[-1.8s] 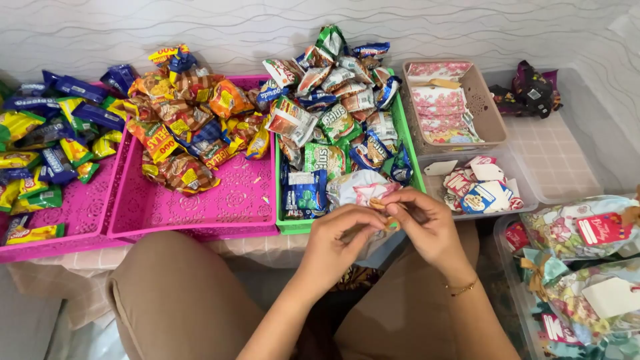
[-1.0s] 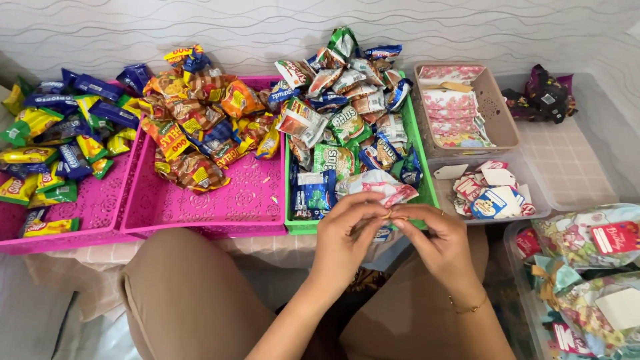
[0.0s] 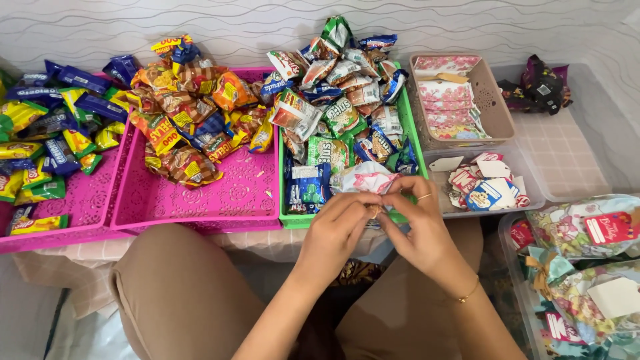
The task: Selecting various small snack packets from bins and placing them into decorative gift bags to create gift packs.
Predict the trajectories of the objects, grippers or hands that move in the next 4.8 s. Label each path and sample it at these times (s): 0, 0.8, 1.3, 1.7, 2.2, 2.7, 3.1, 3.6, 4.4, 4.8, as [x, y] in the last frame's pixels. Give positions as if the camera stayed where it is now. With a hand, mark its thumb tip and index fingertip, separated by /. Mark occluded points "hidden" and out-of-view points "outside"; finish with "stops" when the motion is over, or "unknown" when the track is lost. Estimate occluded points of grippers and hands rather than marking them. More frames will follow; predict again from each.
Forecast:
floral gift bag with gold ribbon and blue tag: [367, 186] [370, 189] [368, 186] [363, 173] [390, 199] [604, 252] outside outside outside outside
left hand: [374, 206]/[374, 216] [382, 202]/[371, 204] [349, 197]/[340, 203] [369, 187]/[330, 154] [391, 187]/[392, 184] [357, 233]/[350, 192] [287, 221]/[284, 196] [299, 233]/[296, 214] [356, 255]/[357, 240] [375, 257]/[376, 242]
right hand: [378, 215]/[379, 207] [381, 206]/[387, 203] [405, 192]/[413, 193] [394, 185]/[401, 183] [376, 234]/[424, 167] [570, 287]/outside outside outside outside outside

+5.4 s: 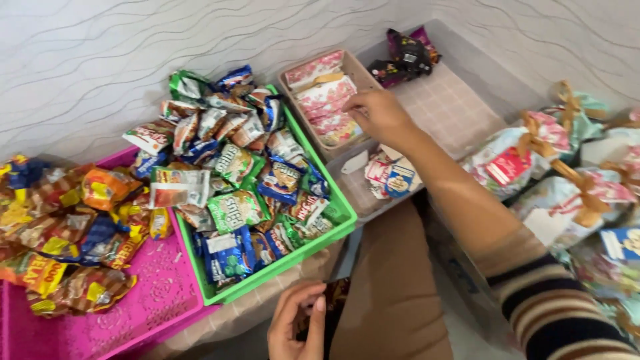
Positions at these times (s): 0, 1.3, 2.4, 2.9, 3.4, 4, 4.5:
pink floral drawstring gift bag: [328, 110] [328, 110] [325, 109] [332, 100] [304, 38] [346, 163] [345, 178]
left hand: [324, 302]/[324, 293] [318, 300]/[320, 293] [319, 297]/[322, 292] [328, 296]/[333, 287] [336, 263]/[339, 242] [372, 168]/[330, 154] [312, 179]/[302, 168]
right hand: [354, 116]/[346, 110] [338, 115]/[322, 87] [331, 104]/[319, 74] [329, 57]/[327, 54] outside [310, 158]/[331, 141] [362, 133]/[377, 129]

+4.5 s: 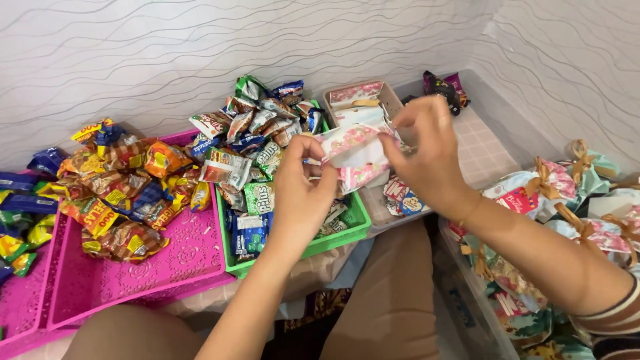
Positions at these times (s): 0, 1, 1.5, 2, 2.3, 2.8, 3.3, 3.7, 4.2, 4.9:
pink floral drawstring gift bag: [358, 156] [378, 132] [382, 132] [371, 157] [336, 221] [272, 246] [277, 244] [281, 242] [286, 239] [238, 253]
purple and black Twistko snack packet: [440, 90] [440, 90] [438, 84] [459, 50] [372, 169] [313, 217] [314, 216] [321, 208] [319, 211] [320, 199]
left hand: [331, 166]/[324, 155] [355, 142]/[364, 115] [358, 135]/[370, 107] [345, 163]/[354, 131] [325, 207]/[326, 172] [254, 231]/[268, 211] [261, 214]/[268, 215] [273, 215]/[277, 217] [272, 213]/[274, 214] [251, 218]/[269, 204]
right hand: [377, 136]/[390, 135] [436, 75]/[433, 71] [420, 108]/[423, 95] [471, 80]/outside [394, 188]/[423, 142] [355, 220]/[329, 216] [358, 221]/[322, 220] [365, 211]/[329, 206] [360, 213]/[322, 209] [366, 208]/[339, 198]

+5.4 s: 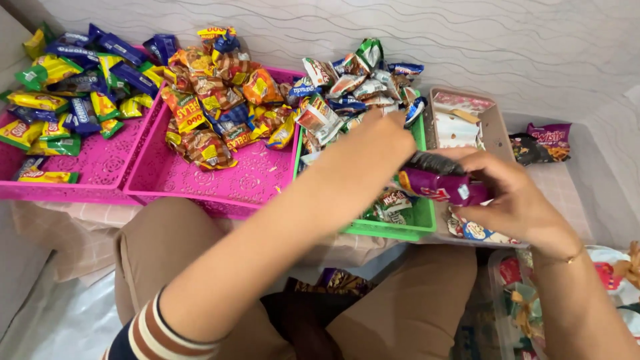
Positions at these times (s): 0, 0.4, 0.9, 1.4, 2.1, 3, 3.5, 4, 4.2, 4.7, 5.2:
pink floral drawstring gift bag: [315, 160] [319, 168] [342, 151] [310, 189] [313, 200] [309, 187] [313, 184] [342, 185] [343, 184] [333, 196] [325, 201]
purple and black Twistko snack packet: [438, 180] [427, 190] [413, 181] [392, 190] [372, 178] hidden hidden hidden hidden hidden hidden
left hand: [385, 167]/[397, 164] [404, 179]/[418, 172] [384, 178]/[377, 178] [378, 180]/[376, 194] [366, 181]/[364, 193] [385, 198]/[380, 208] [392, 199]/[390, 214] [400, 210]/[368, 215] [385, 201]/[373, 212] [378, 196]/[376, 209] [390, 196]/[391, 212]
right hand: [456, 218]/[458, 182] [435, 214]/[434, 189] [404, 202]/[429, 184] [389, 217]/[391, 207] [381, 226]/[373, 220] [388, 249]/[373, 237] [375, 254]/[380, 245] [385, 233]/[387, 233] [378, 235]/[375, 228] [368, 258]/[366, 236] [367, 261]/[378, 247]

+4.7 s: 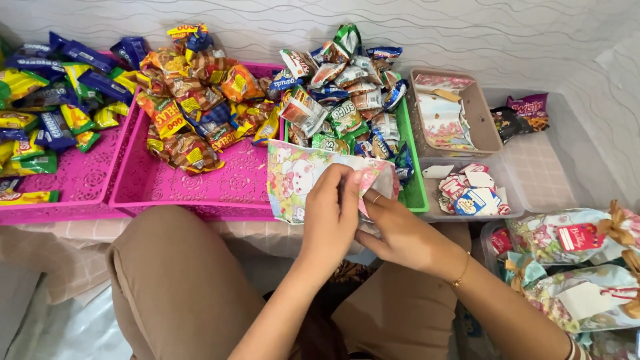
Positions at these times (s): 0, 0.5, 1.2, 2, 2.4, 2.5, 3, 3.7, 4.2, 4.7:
pink floral drawstring gift bag: [315, 180] [307, 186] [349, 173] [336, 176] [335, 182] [337, 179] [338, 180] [327, 182] [328, 167] [283, 148]
white and brown snack packet: [304, 111] [304, 111] [304, 111] [304, 111] [304, 111] [304, 111] [304, 111] [341, 171] [324, 185] [251, 166]
left hand: [358, 174]/[358, 188] [370, 173]/[373, 189] [349, 175]/[345, 177] [342, 194]/[365, 187] [323, 207]/[334, 190] [315, 198]/[328, 179] [306, 180]/[326, 157] [304, 171]/[317, 142] [323, 190]/[332, 152] [264, 177]/[279, 129]
right hand: [357, 237]/[352, 216] [356, 241]/[366, 225] [358, 218]/[354, 194] [329, 227]/[339, 210] [333, 228]/[331, 212] [334, 233]/[328, 221] [317, 126]/[285, 95] [343, 187]/[350, 162] [344, 209]/[329, 168] [290, 200]/[284, 189]

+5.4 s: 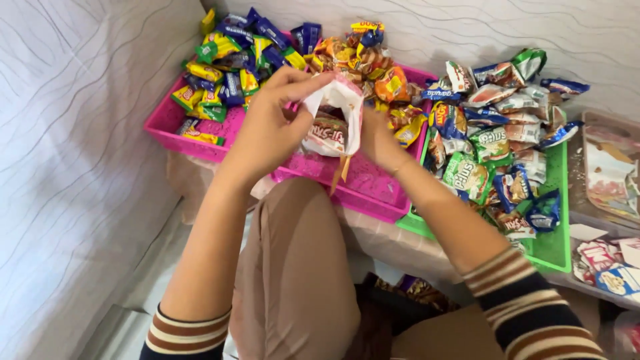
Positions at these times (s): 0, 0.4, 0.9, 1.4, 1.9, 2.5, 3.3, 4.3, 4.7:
pink floral drawstring gift bag: [332, 118] [326, 136] [323, 154] [276, 136] [290, 117] [295, 164] [321, 138] [339, 158] [267, 108]
white and brown snack packet: [327, 132] [320, 147] hidden hidden hidden hidden hidden hidden hidden
brown and yellow checked snack packet: hidden hidden [350, 117] [334, 150] hidden hidden hidden hidden [267, 112]
left hand: [308, 119]/[334, 83] [306, 134]/[327, 94] [315, 129]/[326, 90] [332, 157]/[353, 115] [347, 159]/[367, 106] [342, 171]/[357, 125] [331, 176]/[353, 128] [338, 186]/[359, 164] [226, 96]/[236, 69]
right hand: [348, 134]/[345, 126] [342, 163]/[342, 152] [371, 131]/[367, 106] [349, 157]/[339, 159] [344, 135]/[346, 129] [362, 183]/[343, 182] [352, 175]/[345, 174] [341, 189]/[350, 197] [322, 65]/[314, 58]

